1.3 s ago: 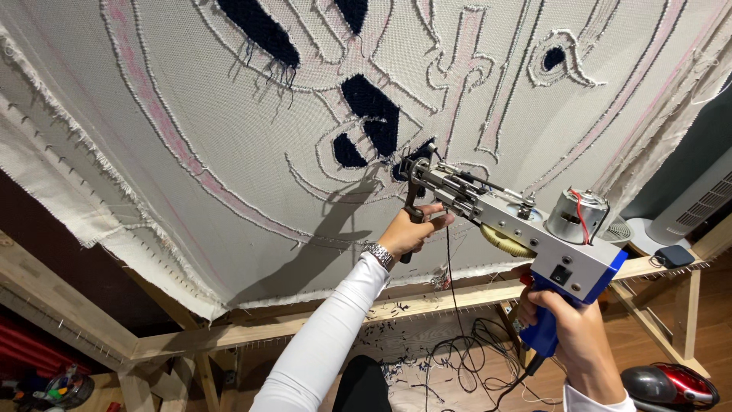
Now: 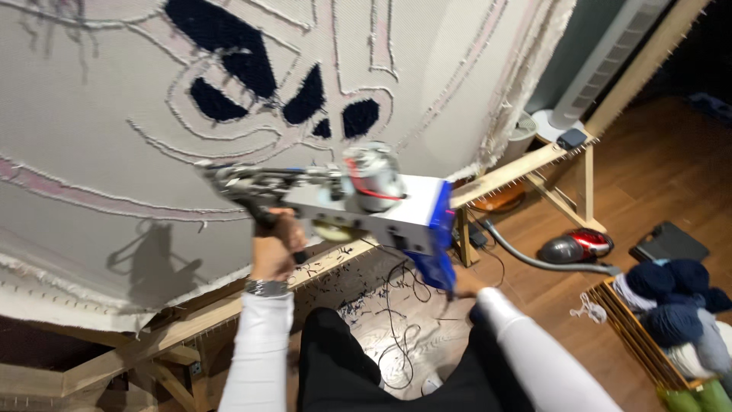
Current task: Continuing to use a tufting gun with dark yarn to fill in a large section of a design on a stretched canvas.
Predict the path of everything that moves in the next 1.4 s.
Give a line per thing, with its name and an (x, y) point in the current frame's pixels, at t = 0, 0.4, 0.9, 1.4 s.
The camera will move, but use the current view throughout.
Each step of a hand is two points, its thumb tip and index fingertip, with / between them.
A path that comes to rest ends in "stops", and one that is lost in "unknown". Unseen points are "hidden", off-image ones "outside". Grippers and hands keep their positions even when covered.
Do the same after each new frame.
blue and white tufting gun: (366, 214) (299, 234) (327, 240) (330, 247)
dark yarn strand: hidden hidden (396, 96) (411, 90)
left hand: (297, 212)/(294, 212) (261, 238)/(262, 241) (282, 265)/(273, 282) (278, 264)/(267, 279)
right hand: (425, 294)/(431, 290) (548, 219)/(557, 237) (461, 37)/(470, 61) (411, 88)/(405, 104)

